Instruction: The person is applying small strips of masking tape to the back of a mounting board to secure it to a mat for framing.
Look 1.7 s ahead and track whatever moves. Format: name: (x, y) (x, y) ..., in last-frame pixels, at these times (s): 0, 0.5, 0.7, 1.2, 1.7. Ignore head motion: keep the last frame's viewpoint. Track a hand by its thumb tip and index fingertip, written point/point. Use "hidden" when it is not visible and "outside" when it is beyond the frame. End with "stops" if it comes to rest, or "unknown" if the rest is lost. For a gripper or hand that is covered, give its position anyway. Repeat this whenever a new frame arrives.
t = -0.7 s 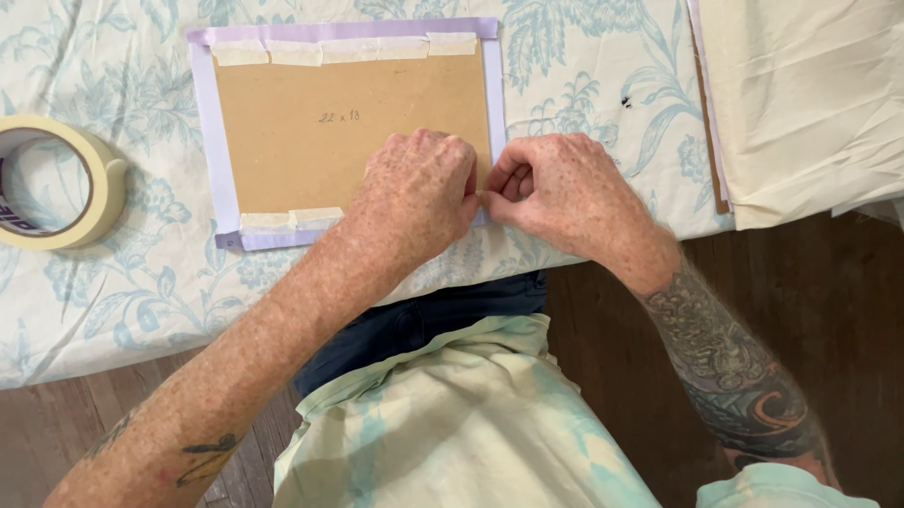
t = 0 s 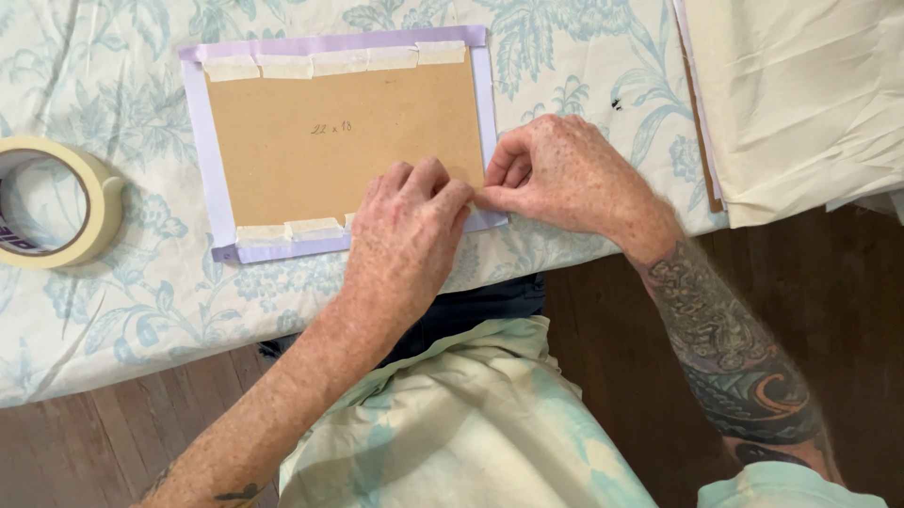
small strip of masking tape: (473, 196) (474, 203) (474, 202) (446, 210) (442, 208)
left hand: (462, 203)/(457, 202) (481, 248)/(461, 202) (501, 267)/(458, 200) (468, 261)/(447, 223) (458, 255)/(442, 221)
right hand: (474, 200)/(496, 198) (479, 194)/(497, 194) (481, 189)/(499, 190) (457, 214)/(472, 206) (452, 206)/(466, 203)

